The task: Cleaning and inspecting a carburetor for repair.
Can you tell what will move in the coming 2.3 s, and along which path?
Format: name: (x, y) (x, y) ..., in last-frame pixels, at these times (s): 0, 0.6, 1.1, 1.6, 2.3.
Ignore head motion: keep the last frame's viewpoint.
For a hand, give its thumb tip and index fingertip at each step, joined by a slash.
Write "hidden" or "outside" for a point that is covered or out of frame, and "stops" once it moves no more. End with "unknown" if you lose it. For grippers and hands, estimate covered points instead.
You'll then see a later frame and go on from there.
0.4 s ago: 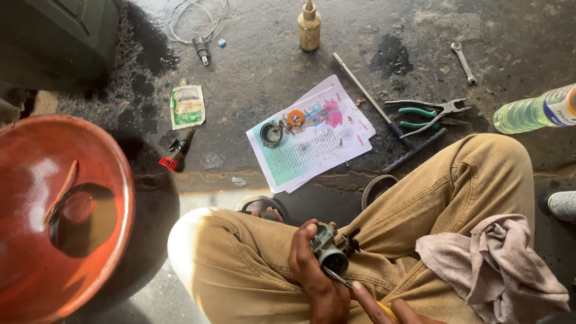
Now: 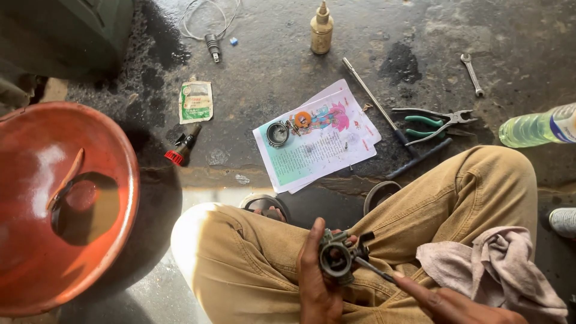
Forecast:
grey metal carburetor body: (338, 256) (352, 272) (339, 254) (343, 252) (352, 255)
yellow-handled screwdriver: (394, 280) (399, 270) (403, 255) (389, 255) (401, 255)
left hand: (317, 225)/(334, 231) (330, 239)/(354, 249) (325, 227)/(340, 230) (321, 226)/(341, 239) (328, 229)/(346, 241)
right hand: (433, 314)/(405, 281) (450, 308)/(417, 271) (442, 288)/(415, 260) (429, 281)/(408, 252) (444, 279)/(414, 253)

